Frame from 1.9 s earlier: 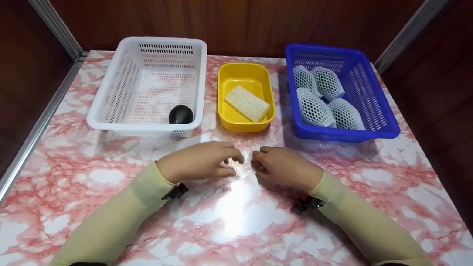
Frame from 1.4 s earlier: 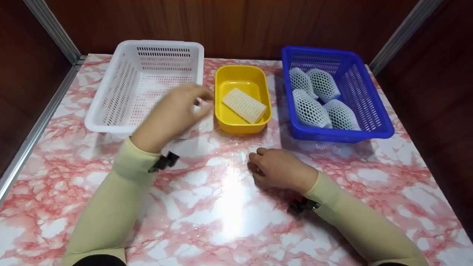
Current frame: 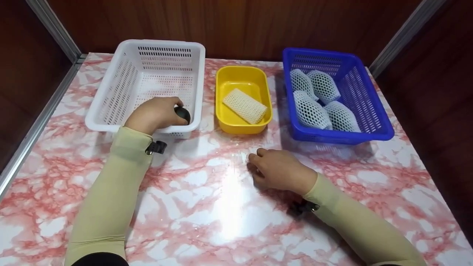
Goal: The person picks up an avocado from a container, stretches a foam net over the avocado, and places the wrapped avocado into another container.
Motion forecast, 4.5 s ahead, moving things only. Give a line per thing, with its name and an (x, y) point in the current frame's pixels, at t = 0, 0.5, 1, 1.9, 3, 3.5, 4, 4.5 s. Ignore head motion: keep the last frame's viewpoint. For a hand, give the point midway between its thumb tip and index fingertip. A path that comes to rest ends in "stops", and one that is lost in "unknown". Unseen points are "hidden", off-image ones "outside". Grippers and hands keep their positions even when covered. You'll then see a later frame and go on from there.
dark green avocado: (181, 115) (178, 108) (176, 94) (210, 104) (257, 163) stops
left hand: (190, 113) (185, 104) (183, 94) (221, 101) (263, 166) (265, 167) (261, 147) (254, 137)
right hand: (258, 169) (259, 169) (259, 169) (265, 169) (273, 161) (274, 159) (277, 161) (260, 158)

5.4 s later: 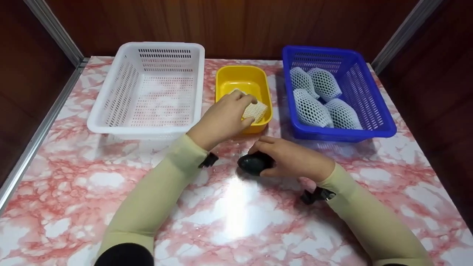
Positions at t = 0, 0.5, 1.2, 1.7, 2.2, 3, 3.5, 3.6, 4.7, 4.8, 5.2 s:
white foam net sleeve: (251, 109) (260, 111) (259, 118) (261, 106) (260, 113) (239, 145) (229, 162) (228, 162) hidden hidden (227, 161)
left hand: (259, 109) (264, 108) (255, 113) (259, 97) (254, 108) (222, 151) (229, 168) (229, 168) (223, 157) (221, 155) (231, 158)

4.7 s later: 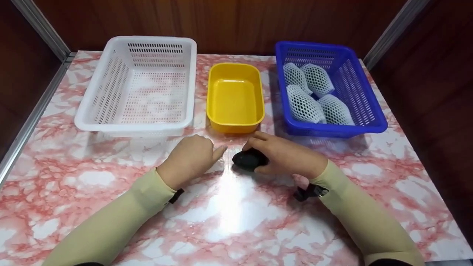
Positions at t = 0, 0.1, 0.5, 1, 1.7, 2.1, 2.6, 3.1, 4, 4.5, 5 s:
dark green avocado: (250, 159) (250, 159) (250, 159) (247, 160) (236, 155) (237, 155) (236, 155) (236, 147) (233, 153) (229, 157) (232, 153)
white foam net sleeve: hidden hidden (221, 158) (222, 158) (222, 153) (224, 154) (226, 154) (227, 149) (230, 154) (227, 158) (232, 153)
left hand: (217, 154) (215, 152) (224, 155) (229, 159) (235, 146) (229, 151) (236, 153) (236, 149) (243, 152) (226, 160) (239, 155)
right hand: (253, 160) (253, 160) (253, 160) (250, 160) (240, 155) (240, 155) (241, 155) (243, 146) (240, 151) (243, 153) (244, 146)

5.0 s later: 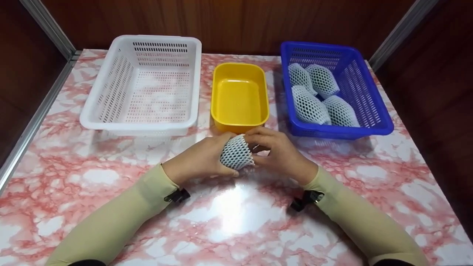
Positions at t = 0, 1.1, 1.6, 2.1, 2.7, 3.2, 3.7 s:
dark green avocado: (236, 153) (243, 152) (248, 141) (263, 123) (257, 125) (244, 140) (249, 134)
white foam net sleeve: (236, 153) (243, 152) (246, 140) (262, 122) (256, 123) (242, 140) (247, 134)
left hand: (243, 155) (242, 148) (221, 149) (215, 161) stops
right hand: (248, 147) (243, 148) (254, 135) (270, 115) (267, 116) (254, 143) (258, 139)

